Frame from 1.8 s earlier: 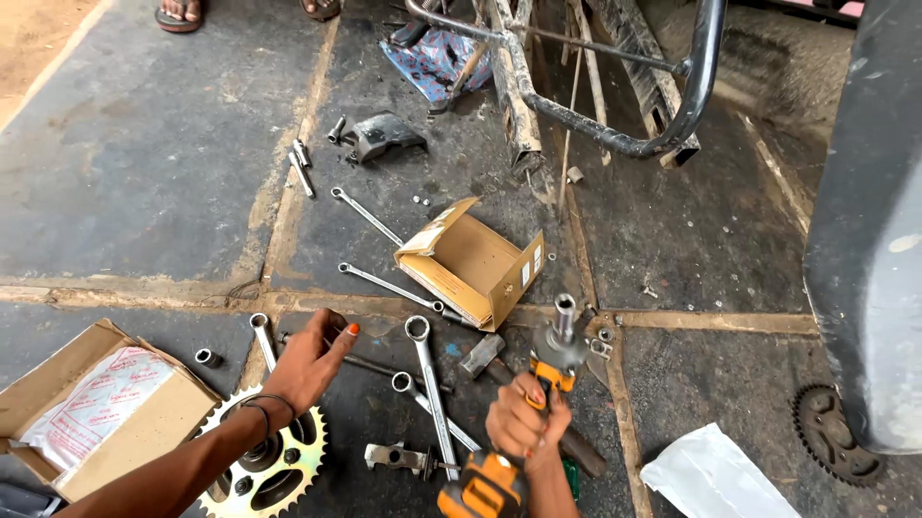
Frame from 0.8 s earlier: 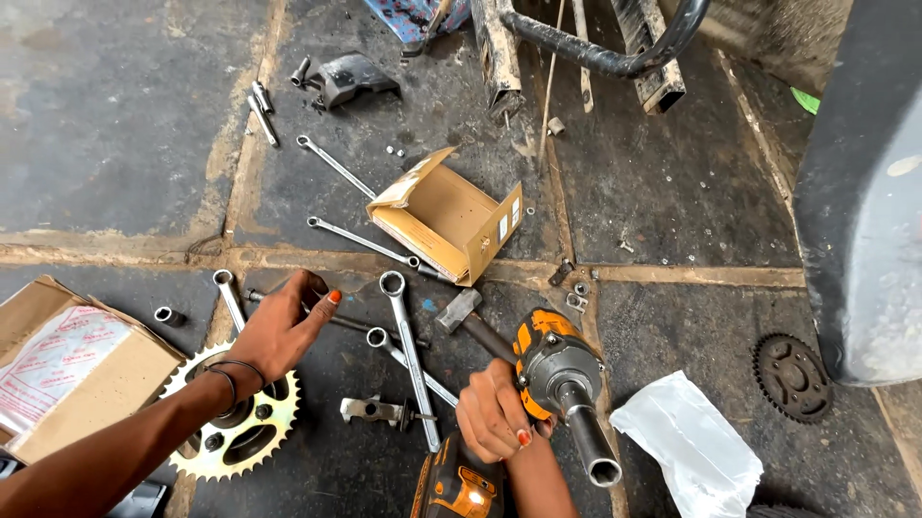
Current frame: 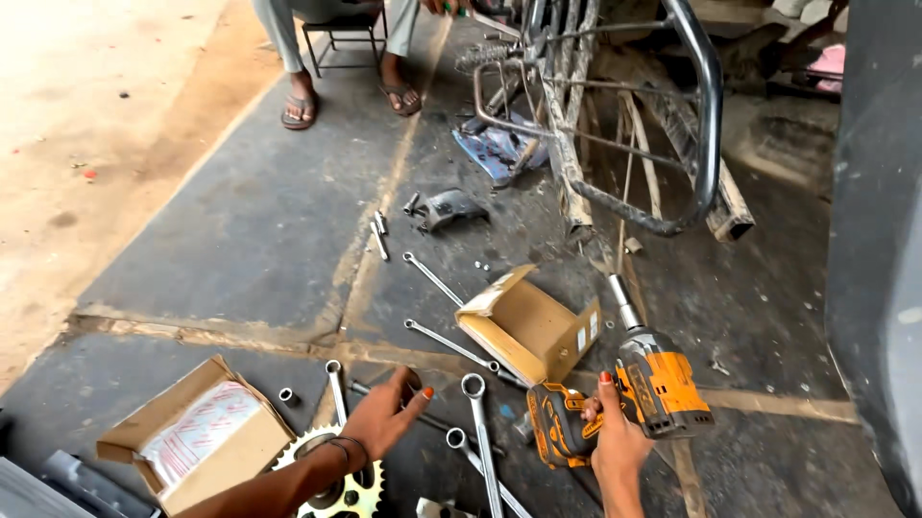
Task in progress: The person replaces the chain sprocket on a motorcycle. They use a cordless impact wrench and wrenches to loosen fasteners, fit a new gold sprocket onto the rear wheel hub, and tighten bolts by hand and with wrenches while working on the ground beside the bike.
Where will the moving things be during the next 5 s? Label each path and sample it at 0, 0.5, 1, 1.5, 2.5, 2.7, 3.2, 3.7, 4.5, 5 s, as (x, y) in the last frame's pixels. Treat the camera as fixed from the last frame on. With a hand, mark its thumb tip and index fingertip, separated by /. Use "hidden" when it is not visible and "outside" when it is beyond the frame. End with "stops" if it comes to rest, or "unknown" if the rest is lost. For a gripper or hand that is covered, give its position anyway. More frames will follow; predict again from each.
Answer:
orange cordless impact wrench: (634, 399) (594, 357) (596, 338) (589, 335) (611, 438) (620, 456) (626, 467) (625, 468) (600, 475) (622, 480)
long steel socket: (622, 298) (583, 266) (587, 248) (581, 245) (585, 254) (578, 247) (579, 283) (585, 309) (562, 358) (562, 369)
metal chain adjuster: (582, 236) (582, 236) (582, 236) (582, 236) (582, 236) (580, 216) (585, 241) (586, 255) (549, 323) (536, 324)
left hand: (427, 390)/(412, 389) (417, 384)/(404, 394) (415, 388)/(403, 402) (412, 389)/(400, 404) (537, 282)/(525, 298) (583, 262)/(589, 271) (586, 310)/(589, 310) (592, 338)/(592, 335) (566, 364)/(567, 374) (579, 396)/(582, 395)
right hand: (602, 379)/(606, 381) (570, 344)/(578, 345) (567, 326)/(572, 330) (563, 327)/(577, 319) (580, 427)/(569, 443) (585, 445)/(579, 456) (594, 448)/(587, 470) (589, 445)/(585, 471) (574, 475)/(574, 462) (586, 469)/(588, 474)

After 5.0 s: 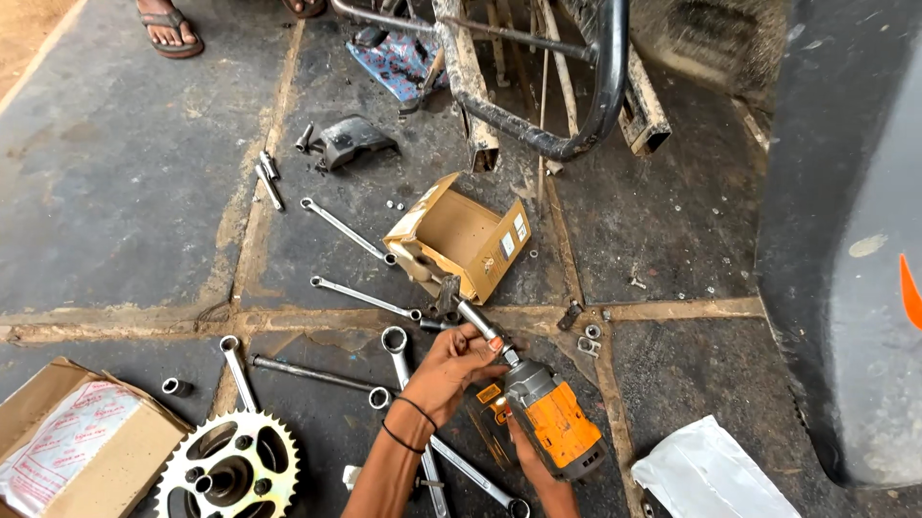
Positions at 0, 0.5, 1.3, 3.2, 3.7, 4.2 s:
orange cordless impact wrench: (545, 417) (555, 420) (560, 432) hidden hidden (550, 472)
long steel socket: (477, 321) (490, 320) (517, 328) hidden hidden (485, 384)
metal chain adjuster: (436, 281) (446, 271) (479, 262) (401, 274) (406, 286) (411, 298)
left hand: (495, 347)/(499, 344) (508, 348)/(511, 346) (536, 361)/(532, 369) (387, 233)/(399, 246) (377, 245)/(395, 254) (380, 251)/(397, 263)

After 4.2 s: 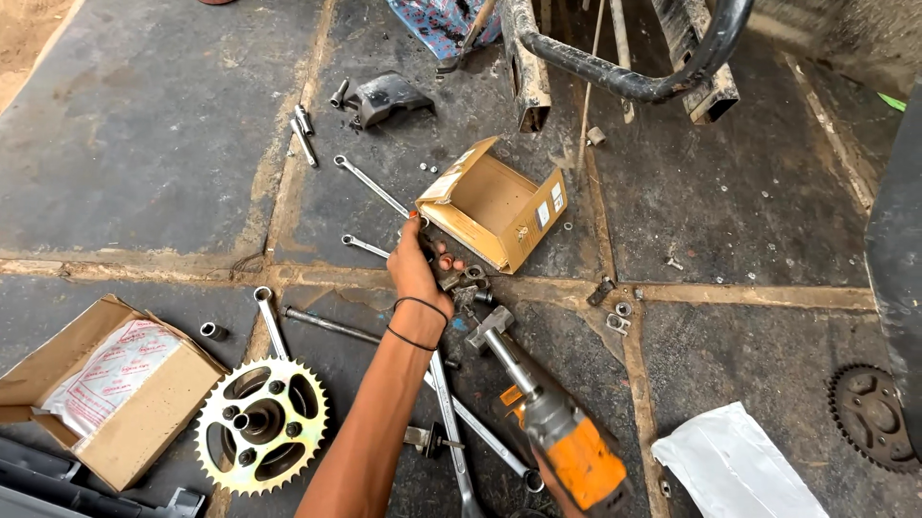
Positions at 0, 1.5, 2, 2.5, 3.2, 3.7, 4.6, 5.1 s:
metal chain adjuster: (442, 266) (464, 280) (466, 282) (466, 282) (465, 281) (463, 280) (465, 279) (418, 263)
left hand: (415, 216)/(431, 229) (437, 234)/(453, 238) (442, 235)/(458, 249) (441, 237)/(456, 247) (439, 237)/(454, 237) (438, 236)/(452, 239) (441, 234)/(455, 239) (388, 229)/(410, 239)
right hand: (535, 515)/(547, 503) (543, 450)/(551, 433) (543, 449)/(548, 435) (545, 451)/(549, 435) (543, 451)/(549, 436) (544, 451)/(549, 436) (543, 454)/(552, 435) (593, 455)/(594, 432)

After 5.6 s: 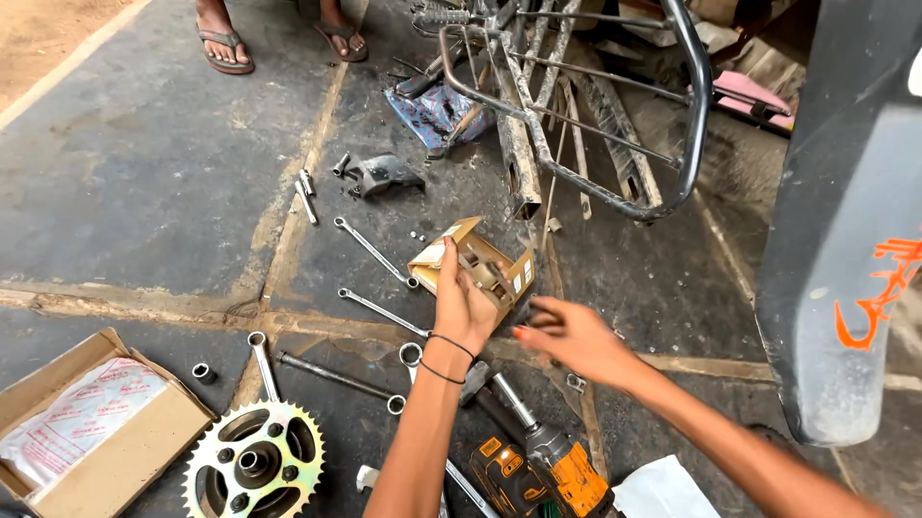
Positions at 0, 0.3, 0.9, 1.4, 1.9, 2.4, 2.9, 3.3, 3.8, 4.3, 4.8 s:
metal chain adjuster: (486, 276) (429, 270) (409, 283) (353, 298) (376, 282) (539, 226) (596, 241) (626, 253) (617, 234) (555, 202) (538, 179)
left hand: (444, 243)/(482, 248) (446, 248)/(465, 238) (435, 257)/(442, 242) (365, 260)/(404, 261) (384, 256)/(418, 244) (423, 256)/(436, 250) (431, 264)/(435, 251) (430, 222)/(425, 211) (452, 70)/(427, 68) (252, 208)/(220, 207) (236, 224)/(202, 236)
right hand: (527, 332)/(534, 298) (517, 292)/(510, 302) (502, 298)/(493, 303) (465, 327)/(470, 307) (473, 318)/(472, 304) (559, 267)/(548, 268) (550, 270)/(540, 274) (552, 275)/(541, 276) (544, 259)/(532, 264) (528, 216)/(521, 223) (528, 208)/(533, 217)

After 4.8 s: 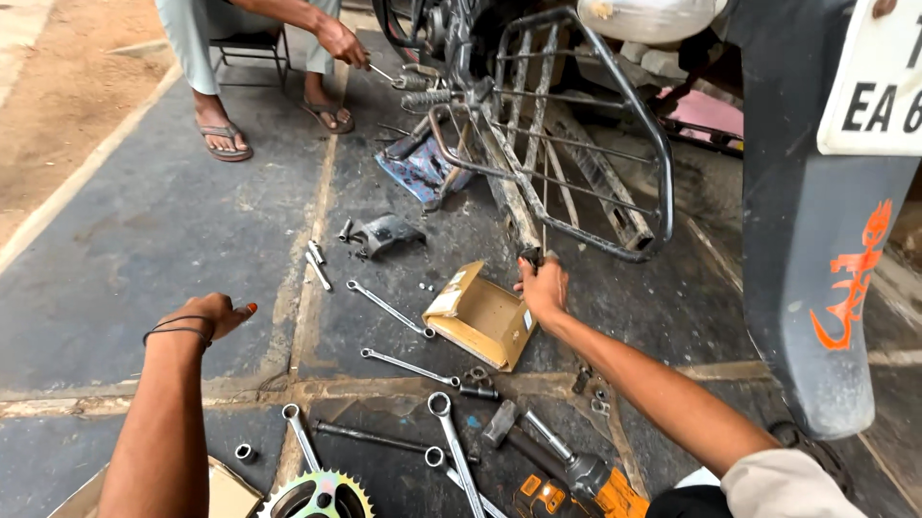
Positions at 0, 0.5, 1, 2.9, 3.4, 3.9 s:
metal chain adjuster: (530, 253) (535, 255) (530, 254) (552, 262) stops
right hand: (519, 259)/(525, 266) (528, 270)/(537, 285) (511, 260)/(524, 264) (619, 477)/(610, 444) outside outside

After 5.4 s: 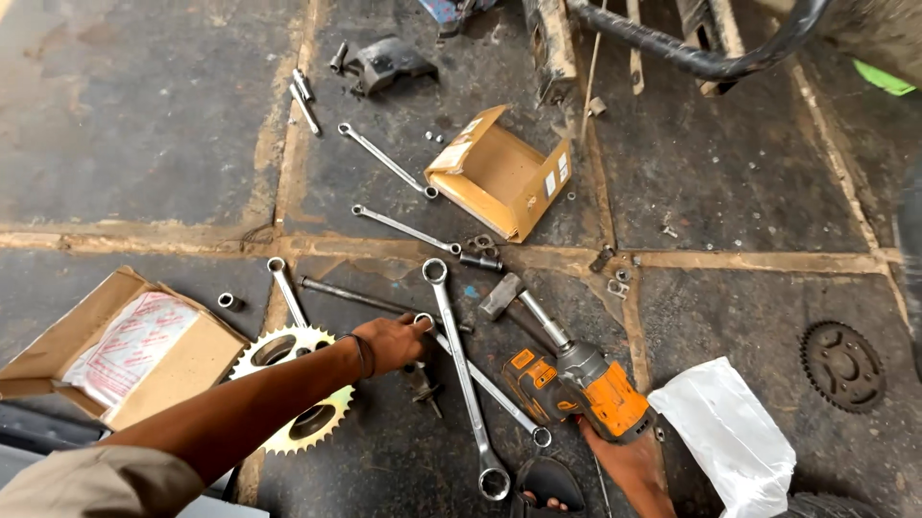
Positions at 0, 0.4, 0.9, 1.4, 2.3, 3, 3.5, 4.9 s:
orange cordless impact wrench: (589, 388) (589, 388) (589, 388) (589, 388) (589, 388) (590, 395) (594, 398) (715, 308)
long steel socket: (542, 318) (542, 318) (542, 318) (542, 318) (542, 318) (547, 324) (550, 325) (715, 211)
metal chain adjuster: (419, 380) (420, 374) (433, 313) (541, 298) (475, 236) (506, 267) (493, 266) (684, 152)
green-handled screwdriver: (599, 475) (641, 421) (598, 468) stops
left hand: (393, 354)/(404, 353) (406, 364)/(408, 349) (424, 268)/(434, 259) (492, 221)/(497, 222) (441, 195)/(439, 207) (478, 228)/(479, 230) (428, 224)/(415, 226) (362, 253)/(343, 245)
right hand: (581, 423)/(605, 410) (641, 422)/(647, 420) (632, 422)/(638, 419) (559, 344)/(571, 310) (584, 435)/(589, 419) (551, 398)/(554, 385) (565, 402)/(565, 389) (670, 305)/(672, 298)

